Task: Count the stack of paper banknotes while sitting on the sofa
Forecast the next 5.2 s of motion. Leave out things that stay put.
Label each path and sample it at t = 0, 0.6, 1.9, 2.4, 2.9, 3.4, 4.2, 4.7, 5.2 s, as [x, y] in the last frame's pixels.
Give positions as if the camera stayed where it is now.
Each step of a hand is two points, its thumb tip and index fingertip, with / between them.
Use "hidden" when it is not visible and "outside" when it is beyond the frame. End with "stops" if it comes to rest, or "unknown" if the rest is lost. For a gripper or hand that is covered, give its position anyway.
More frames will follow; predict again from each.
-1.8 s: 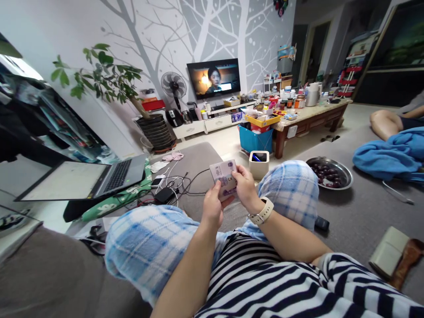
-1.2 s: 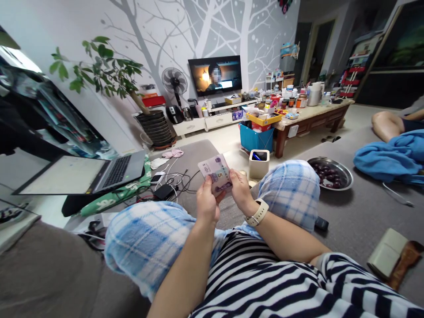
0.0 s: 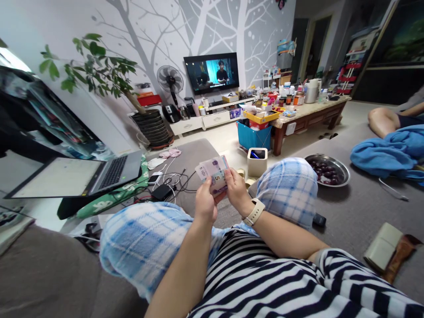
right hand: [226, 171]/[220, 177] [231, 166]/[229, 173] [230, 166]/[226, 174] [225, 169]/[229, 172] [225, 168]/[231, 175] [226, 168]/[228, 171] [228, 170]/[227, 173] [223, 174]/[223, 177] [226, 171]/[225, 172]

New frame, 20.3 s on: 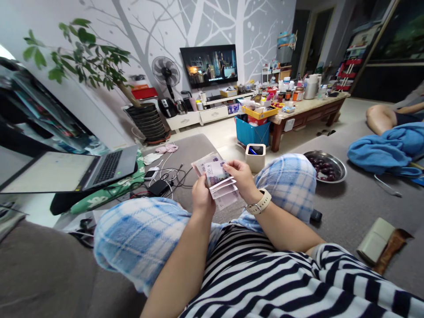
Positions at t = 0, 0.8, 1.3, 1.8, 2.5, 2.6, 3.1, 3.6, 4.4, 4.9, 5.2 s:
stack of purple banknotes: [216, 178] [216, 178] [216, 179] [217, 178] [216, 179] [216, 178] [216, 178] [216, 178] [203, 157] [203, 136] [214, 152]
left hand: [207, 173]/[211, 171] [208, 173]/[212, 171] [207, 173]/[211, 170] [212, 174]/[213, 171] [206, 173]/[211, 172] [206, 172]/[211, 172] [206, 173]/[210, 171] [207, 172]/[211, 170] [195, 145]/[201, 141] [193, 131]/[197, 126] [207, 149]/[210, 146]

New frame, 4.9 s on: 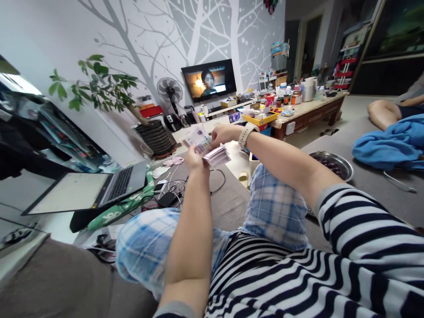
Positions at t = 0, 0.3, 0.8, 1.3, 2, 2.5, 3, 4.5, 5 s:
stack of purple banknotes: [206, 148] [218, 162] [219, 170] stops
left hand: [196, 144]/[200, 139] [210, 159]/[213, 156] [216, 167]/[216, 162] [219, 167]/[218, 163] [222, 167]/[221, 162] [215, 165]/[218, 163] unknown
right hand: [212, 150]/[217, 146] [219, 156]/[228, 153] [215, 157]/[225, 157] [220, 157]/[229, 157] [223, 157]/[232, 157] [223, 157]/[229, 158] [222, 159]/[226, 155] [220, 156]/[229, 166] [223, 157]/[231, 160]

